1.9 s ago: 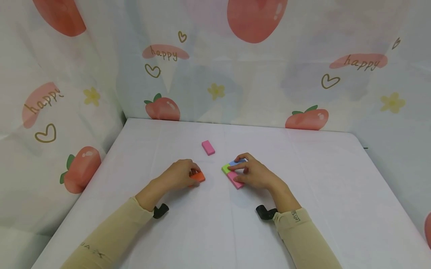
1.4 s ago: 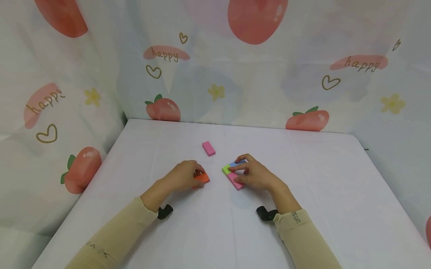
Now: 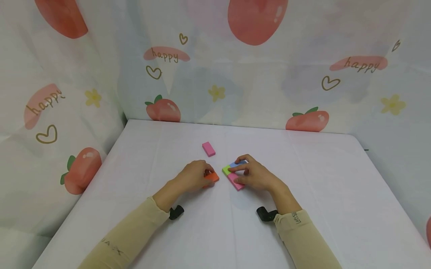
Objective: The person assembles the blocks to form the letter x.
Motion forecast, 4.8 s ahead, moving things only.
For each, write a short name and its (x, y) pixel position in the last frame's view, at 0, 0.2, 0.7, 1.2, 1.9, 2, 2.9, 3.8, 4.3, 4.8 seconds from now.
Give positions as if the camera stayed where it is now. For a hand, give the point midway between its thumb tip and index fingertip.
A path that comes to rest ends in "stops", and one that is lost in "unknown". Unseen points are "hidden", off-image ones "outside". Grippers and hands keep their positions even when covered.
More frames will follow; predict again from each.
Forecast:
left hand: (222, 178) (223, 177) (224, 177) (226, 177) (229, 175) (229, 175) (230, 175) (221, 159) (219, 151) (218, 149)

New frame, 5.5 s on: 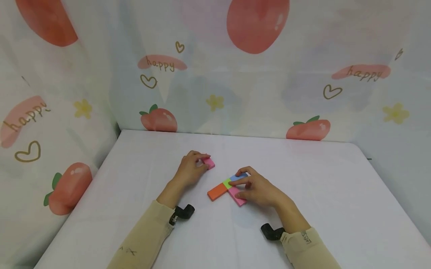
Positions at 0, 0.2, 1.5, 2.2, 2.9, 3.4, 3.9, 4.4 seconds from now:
pink rectangular block: (208, 162) (209, 162) (210, 164) (212, 165) (214, 169) (218, 171) stops
left hand: (217, 161) (217, 161) (219, 163) (219, 164) (223, 167) (226, 168) stops

